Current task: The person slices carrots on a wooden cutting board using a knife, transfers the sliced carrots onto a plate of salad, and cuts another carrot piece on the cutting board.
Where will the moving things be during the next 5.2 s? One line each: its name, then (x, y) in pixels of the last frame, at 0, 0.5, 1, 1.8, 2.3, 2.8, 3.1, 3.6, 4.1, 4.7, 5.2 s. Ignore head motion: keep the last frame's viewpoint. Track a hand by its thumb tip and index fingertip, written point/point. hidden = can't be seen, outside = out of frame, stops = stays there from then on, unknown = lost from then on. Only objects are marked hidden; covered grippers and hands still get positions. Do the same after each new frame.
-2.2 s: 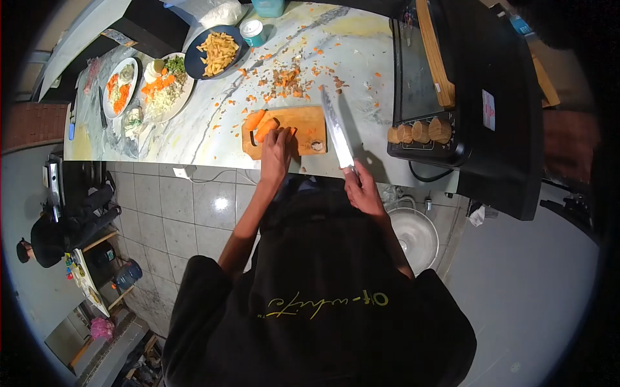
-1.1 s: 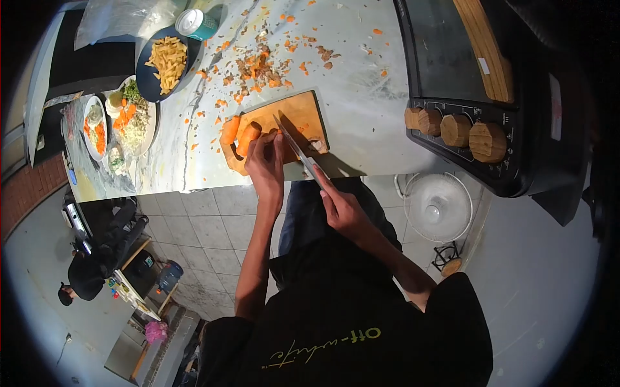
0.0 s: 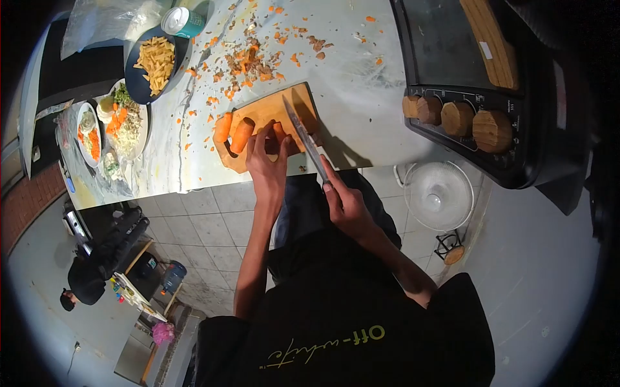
kitchen knife: (309, 145) (326, 144) (307, 153) (298, 160) (302, 161) (299, 161) (296, 155) (313, 154) (309, 155) (291, 155) (295, 151)
left hand: (283, 139)/(271, 124) (278, 154)/(269, 136) (283, 140)/(274, 133) (284, 134)/(277, 121) (286, 133)/(280, 125) (284, 133)/(281, 124) (280, 130)/(279, 123) (284, 142)/(281, 130) (283, 141)/(278, 132) (274, 134)/(270, 128) (272, 135)/(270, 127)
right hand: (329, 187)/(326, 156) (343, 188)/(345, 155) (324, 191)/(322, 162) (310, 195)/(314, 167) (310, 201)/(314, 172) (306, 203)/(312, 175) (303, 197)/(309, 167) (317, 199)/(324, 176) (316, 194)/(319, 175) (302, 197)/(303, 170) (303, 190)/(304, 164)

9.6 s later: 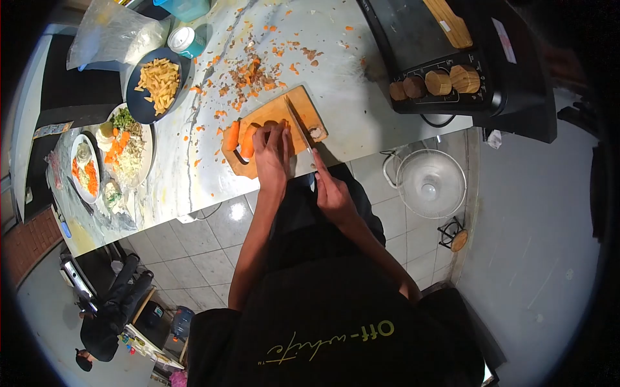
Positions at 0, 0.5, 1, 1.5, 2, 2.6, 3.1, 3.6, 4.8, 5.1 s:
kitchen knife: (307, 141) (302, 147) (312, 145) (300, 150) (300, 142) (300, 147) (304, 147) (261, 171) (300, 148) (300, 148)
right hand: (319, 180)/(317, 159) (317, 182)/(318, 165) (323, 183)/(323, 156) (312, 186)/(312, 163) (315, 179)/(312, 159) (316, 183)/(312, 157) (319, 183)/(315, 158) (305, 206)/(287, 186) (320, 185)/(315, 161) (319, 187)/(315, 166)

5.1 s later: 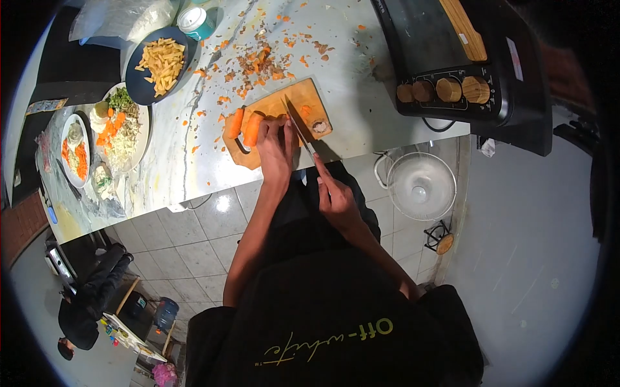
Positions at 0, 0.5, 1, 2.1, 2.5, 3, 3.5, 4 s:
right hand: (322, 182)/(320, 160) (320, 173)/(314, 154) (325, 173)/(325, 151) (324, 179)/(324, 157) (321, 180)/(320, 155) (326, 167)/(328, 152) (318, 170)/(316, 155) (319, 172)/(320, 153)

